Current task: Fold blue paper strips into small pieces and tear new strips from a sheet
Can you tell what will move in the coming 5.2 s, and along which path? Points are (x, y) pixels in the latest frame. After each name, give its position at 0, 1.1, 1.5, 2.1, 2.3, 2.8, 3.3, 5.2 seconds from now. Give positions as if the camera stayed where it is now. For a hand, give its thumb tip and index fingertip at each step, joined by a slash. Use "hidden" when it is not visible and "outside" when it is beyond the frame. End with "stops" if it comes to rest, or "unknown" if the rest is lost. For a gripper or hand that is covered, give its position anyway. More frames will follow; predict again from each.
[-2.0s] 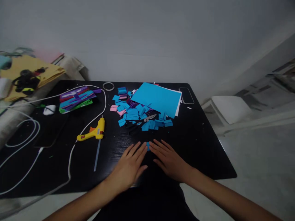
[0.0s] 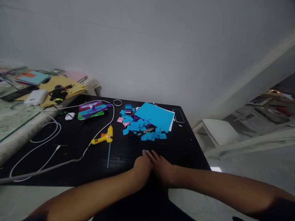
left hand: (146, 171)/(152, 159) (136, 184)/(151, 154) (137, 185)/(146, 158) (136, 185)/(147, 159) (136, 185)/(148, 158) (134, 187)/(148, 155) (135, 186)/(147, 151) (108, 168)/(106, 188)
right hand: (160, 188)/(143, 160) (147, 178)/(142, 158) (161, 150)/(158, 141) (172, 125)/(177, 123) (173, 126)/(179, 122) (175, 126)/(188, 124) (176, 127)/(187, 125) unknown

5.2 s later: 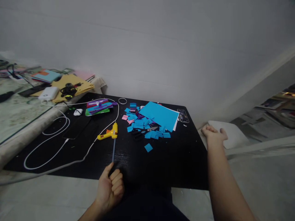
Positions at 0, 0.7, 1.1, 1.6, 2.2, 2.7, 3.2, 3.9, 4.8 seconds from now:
small folded blue paper piece: hidden hidden hidden (131, 119) (141, 137) (147, 142) (146, 144) stops
left hand: (112, 162)/(110, 181) (134, 150)/(126, 162) (115, 141)/(116, 144) (114, 140)/(115, 141) (138, 136)/(140, 138) (146, 143)/(145, 145) (146, 144)/(144, 146) (145, 144)/(145, 143) (146, 144)/(145, 143)

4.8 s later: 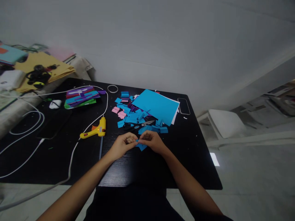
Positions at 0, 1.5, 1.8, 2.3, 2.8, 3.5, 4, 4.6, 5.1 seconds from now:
left hand: (139, 143)/(137, 141) (139, 143)/(138, 140) (139, 143)/(138, 141) (138, 141)/(138, 139) (138, 140)/(137, 143) (138, 141)/(137, 143) (136, 142)/(135, 144) (134, 143)/(135, 144) (133, 137)/(131, 145)

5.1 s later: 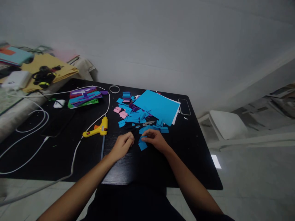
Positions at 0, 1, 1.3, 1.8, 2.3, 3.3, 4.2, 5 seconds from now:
small folded blue paper piece: (142, 139) (137, 144) (137, 144) (137, 144) (137, 144) (139, 140) (138, 140) (137, 135)
left hand: (134, 136)/(133, 144) (139, 140)/(138, 138) (139, 140)/(137, 138) (140, 140)/(138, 138) (139, 140)/(139, 138) (138, 140)/(136, 140) (139, 140)/(136, 137) (134, 138)/(137, 140)

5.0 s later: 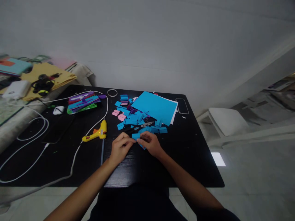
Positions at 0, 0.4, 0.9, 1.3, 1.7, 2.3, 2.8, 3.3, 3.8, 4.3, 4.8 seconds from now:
small folded blue paper piece: (143, 145) (143, 145) (143, 145) (143, 145) (140, 139) (135, 141) (131, 136) (122, 131) (126, 134) (130, 133) (129, 135)
small folded blue paper piece: (136, 136) (137, 137) (137, 139) (138, 141) (139, 144) (140, 146) (133, 143) (131, 142) (134, 144) (137, 138) (136, 139)
left hand: (133, 140)/(136, 142) (134, 139)/(134, 138) (135, 139)/(132, 145) (136, 139)/(137, 139) (137, 142)/(139, 142) (139, 143)/(140, 137) (131, 135)/(131, 135) (123, 130)/(122, 129) (128, 132)/(126, 127) (130, 133)/(128, 132) (130, 133)/(127, 131)
right hand: (137, 139)/(140, 139) (138, 139)/(139, 138) (139, 139)/(140, 137) (145, 147)/(141, 141) (143, 137)/(142, 134) (141, 142)/(140, 142) (136, 144)/(135, 137) (132, 144)/(130, 139) (135, 146)/(129, 142) (134, 143)/(134, 138) (133, 145)/(133, 140)

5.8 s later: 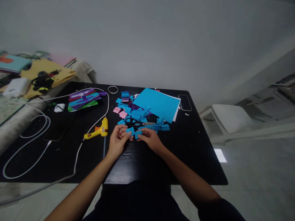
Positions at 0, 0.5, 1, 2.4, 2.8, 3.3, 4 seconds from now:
small folded blue paper piece: (131, 131) (136, 134) (136, 135) (136, 134) (138, 135) (126, 133) (122, 132)
small folded blue paper piece: (138, 134) (139, 134) (138, 131) (142, 130) (142, 129) (142, 129) hidden
small blue paper piece: hidden hidden hidden hidden (159, 129) (158, 129) (147, 129)
left hand: (132, 132)/(127, 128) (138, 139)/(135, 130) (139, 139)/(136, 132) (138, 137)/(136, 131) (137, 137)/(141, 131) (128, 137)/(129, 132) (144, 129)/(146, 125)
right hand: (136, 136)/(137, 132) (139, 130)/(139, 131) (137, 135)/(138, 129) (144, 128)/(144, 127) (158, 130)/(155, 126) (158, 131)/(156, 132) (149, 132)/(145, 132)

